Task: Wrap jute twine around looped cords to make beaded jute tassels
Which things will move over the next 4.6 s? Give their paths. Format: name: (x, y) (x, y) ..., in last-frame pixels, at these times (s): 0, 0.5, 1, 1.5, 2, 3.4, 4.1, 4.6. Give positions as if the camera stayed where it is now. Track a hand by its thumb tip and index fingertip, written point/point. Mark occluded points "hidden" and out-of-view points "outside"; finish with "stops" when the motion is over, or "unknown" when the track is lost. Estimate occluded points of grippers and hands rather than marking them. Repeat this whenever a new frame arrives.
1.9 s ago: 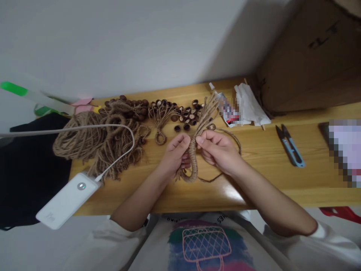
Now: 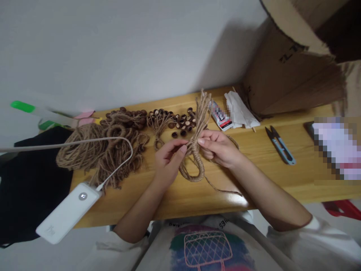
left hand: (187, 147)/(187, 144) (190, 148)/(188, 146) (194, 152)/(190, 141) (194, 149)/(190, 142) (191, 145)/(187, 139) (199, 150)/(195, 143) (198, 150)/(194, 144) (196, 149)/(192, 143)
right hand: (198, 140)/(200, 143) (197, 143)/(197, 145) (190, 143)/(196, 144) (190, 141)/(196, 146) (196, 157)/(200, 170) (200, 139)/(199, 139) (203, 141)/(202, 140) (205, 140)/(206, 140)

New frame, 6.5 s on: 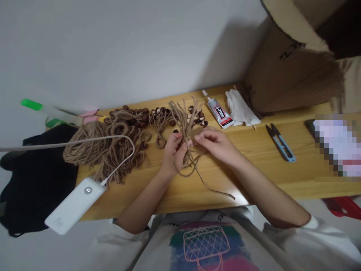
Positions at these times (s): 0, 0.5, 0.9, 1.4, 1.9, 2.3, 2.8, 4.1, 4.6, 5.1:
twine-wrapped jute cord bundle: (187, 140) (194, 139) (200, 149) (203, 150) (207, 150) (211, 160) (209, 155) (213, 140) stops
left hand: (193, 141)/(183, 139) (192, 146)/(192, 136) (209, 157)/(200, 148) (212, 158)/(200, 148) (211, 156)/(201, 147) (222, 171)/(205, 155) (216, 166)/(201, 153) (207, 143)/(206, 137) (217, 134)/(214, 138) (215, 136)/(212, 144)
right hand: (195, 137)/(198, 146) (199, 146)/(197, 151) (210, 146)/(209, 154) (207, 152)/(209, 152) (215, 152)/(211, 155) (217, 161)/(219, 160) (213, 156)/(215, 158) (217, 135)/(215, 142) (212, 135)/(212, 142) (214, 136)/(212, 143)

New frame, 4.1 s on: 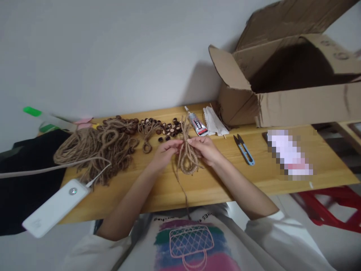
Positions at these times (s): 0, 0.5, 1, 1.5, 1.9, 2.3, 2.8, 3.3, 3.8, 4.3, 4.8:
twine-wrapped jute cord bundle: (186, 145) (186, 144) (184, 145) (183, 144) (183, 143) (182, 143) (184, 145) (186, 144) (185, 145) (175, 146) (176, 147)
left hand: (182, 148)/(183, 143) (189, 140)/(190, 144) (188, 142)/(188, 149) (184, 143)/(186, 146) (184, 143)/(185, 149) (183, 144)/(180, 152) (185, 145)/(181, 157) (186, 145)/(181, 163) (190, 144)/(185, 153) (181, 141)/(177, 151) (181, 140)/(176, 148)
right hand: (186, 140)/(188, 146) (184, 140)/(187, 147) (184, 141)/(187, 148) (183, 145)/(185, 149) (183, 145)/(186, 152) (182, 147)/(189, 155) (189, 144)/(189, 156) (198, 143)/(193, 157) (194, 141)/(195, 154) (285, 133)/(282, 128) (324, 164)/(312, 157)

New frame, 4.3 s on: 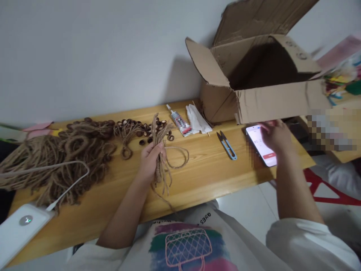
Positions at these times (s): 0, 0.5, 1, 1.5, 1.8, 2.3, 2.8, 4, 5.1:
twine-wrapped jute cord bundle: (158, 149) (158, 151) (156, 150) (156, 150) (156, 149) (149, 144) (146, 151) (148, 150) (149, 152)
left hand: (164, 143)/(160, 154) (164, 142)/(159, 152) (161, 140)/(157, 150) (161, 139)/(158, 149) (162, 140)/(158, 149) (154, 138)/(153, 142) (148, 140)/(150, 149) (153, 143)/(153, 149) (151, 149)/(150, 145)
right hand: (261, 127)/(258, 123) (292, 153)/(283, 147) (286, 162)/(279, 155) (278, 158)/(276, 148) (247, 149)/(243, 144) (155, 141)/(150, 143) (143, 150)/(157, 157) (146, 150)/(158, 154) (149, 154)/(152, 153)

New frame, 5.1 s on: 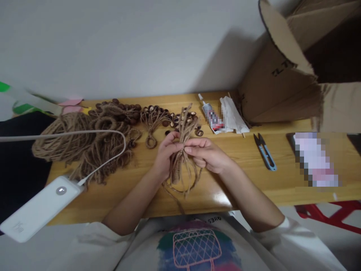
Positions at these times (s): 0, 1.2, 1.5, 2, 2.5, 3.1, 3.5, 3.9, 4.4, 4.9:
twine-wrapped jute cord bundle: (182, 148) (185, 142) (189, 138) (191, 138) (187, 138) (184, 138) (186, 137) (186, 138) (190, 139) (192, 140)
left hand: (184, 145)/(181, 138) (183, 142)/(183, 136) (188, 143)/(189, 134) (194, 153)/(193, 134) (189, 148)/(188, 134) (192, 146)/(182, 131) (194, 146)/(185, 133) (194, 147)/(185, 133) (197, 149)/(189, 135) (198, 152)/(191, 137)
right hand: (184, 151)/(183, 148) (186, 139)/(189, 145) (191, 135)/(195, 142) (192, 134)/(194, 141) (192, 135)/(193, 140) (189, 150)/(182, 150) (197, 132)/(192, 130) (194, 131)/(194, 131) (197, 131)/(199, 133) (197, 131)/(202, 129)

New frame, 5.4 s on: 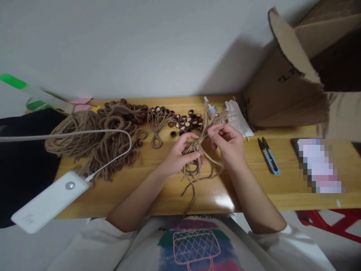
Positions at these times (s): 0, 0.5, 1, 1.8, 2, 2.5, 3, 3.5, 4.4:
twine-wrapped jute cord bundle: (198, 143) (185, 137) (182, 138) (185, 137) (185, 136) (181, 136) (181, 138) (194, 139) (195, 139)
left hand: (204, 153)/(197, 139) (193, 140)/(182, 130) (185, 136)/(180, 131) (189, 135)/(181, 132) (190, 135)/(182, 132) (187, 134)/(180, 132) (189, 139)/(182, 130) (190, 147)/(195, 138) (193, 147)/(193, 135)
right hand: (208, 131)/(209, 134) (202, 135)/(191, 146) (186, 156)/(179, 143) (183, 158)/(180, 146) (189, 158)/(181, 146) (181, 162)/(177, 146) (184, 170)/(180, 161) (194, 145)/(196, 145) (200, 138)/(202, 142)

